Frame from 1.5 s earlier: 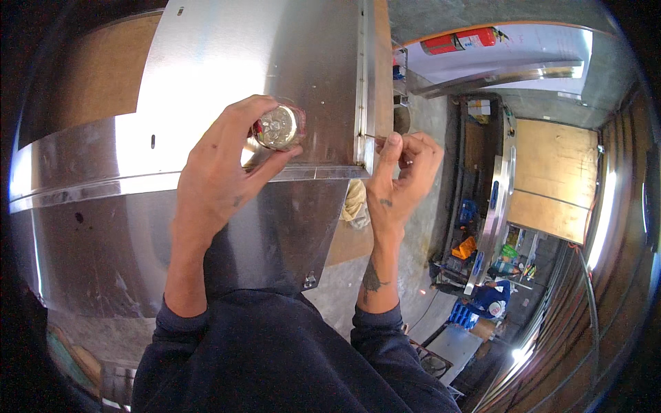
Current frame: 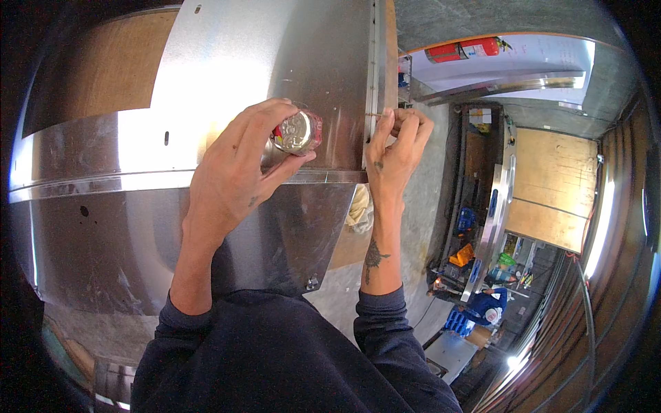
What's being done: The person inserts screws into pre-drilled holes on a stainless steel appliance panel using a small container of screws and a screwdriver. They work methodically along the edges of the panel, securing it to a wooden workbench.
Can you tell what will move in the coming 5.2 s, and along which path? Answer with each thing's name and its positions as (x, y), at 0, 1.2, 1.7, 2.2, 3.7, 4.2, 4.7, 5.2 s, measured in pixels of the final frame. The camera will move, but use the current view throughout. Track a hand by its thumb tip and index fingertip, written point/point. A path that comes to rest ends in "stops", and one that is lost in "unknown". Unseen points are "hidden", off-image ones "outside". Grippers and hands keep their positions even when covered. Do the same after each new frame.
thin metal pin tool: (377, 115) (309, 141) (394, 91) (380, 87) (308, 138) (400, 112) (386, 65) (383, 64)
right hand: (386, 113)/(394, 113) (324, 144)/(334, 138) (408, 92)/(412, 97) (390, 83)/(397, 84) (320, 142)/(330, 137) (408, 112)/(408, 118) (398, 60)/(401, 67) (391, 56)/(397, 60)

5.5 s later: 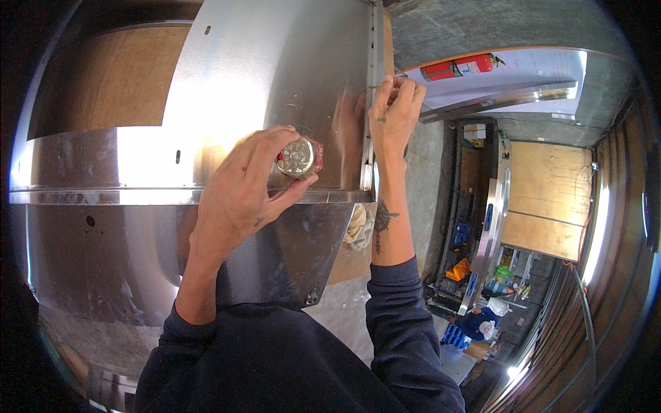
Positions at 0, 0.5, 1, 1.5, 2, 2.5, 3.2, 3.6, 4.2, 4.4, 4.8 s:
thin metal pin tool: (379, 87) (382, 86) (330, 147) (309, 155) (400, 65) (379, 62) (377, 62) (377, 63) (377, 64) (382, 62) (405, 72)
right hand: (387, 79)/(392, 82) (389, 79)/(396, 81) (350, 143)/(359, 141) (324, 148)/(332, 143) (415, 63)/(411, 72) (390, 53)/(396, 56) (386, 51)/(391, 54) (386, 51)/(390, 54) (386, 52)/(390, 55) (393, 51)/(399, 54) (429, 69)/(417, 75)

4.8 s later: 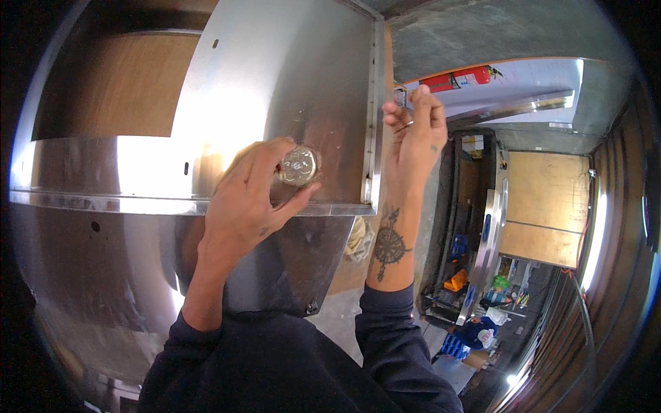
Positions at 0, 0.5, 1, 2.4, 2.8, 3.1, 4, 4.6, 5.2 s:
thin metal pin tool: (405, 91) (364, 122) (311, 167) hidden hidden hidden (380, 63) stops
right hand: (429, 88)/(416, 94) (397, 122)/(395, 130) (320, 172)/(326, 162) (456, 105)/(444, 106) (402, 48)/(406, 49) (394, 48)/(398, 50) (389, 56)/(392, 52) stops

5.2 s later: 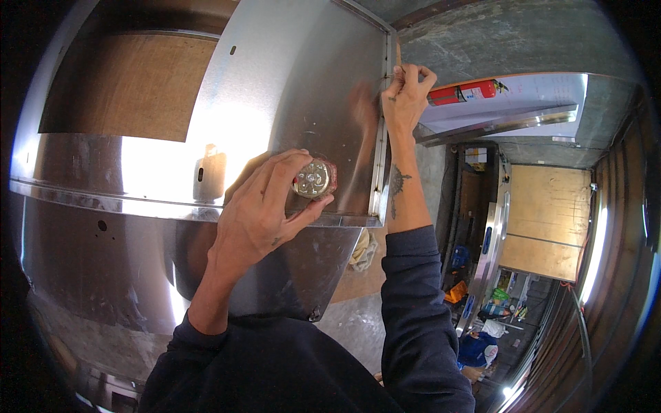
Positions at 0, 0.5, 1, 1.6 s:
thin metal pin tool: (391, 77) (391, 77) (403, 76) (317, 167)
right hand: (399, 72)/(402, 68) (398, 71)/(401, 68) (413, 77)/(417, 76) (326, 183)/(329, 174)

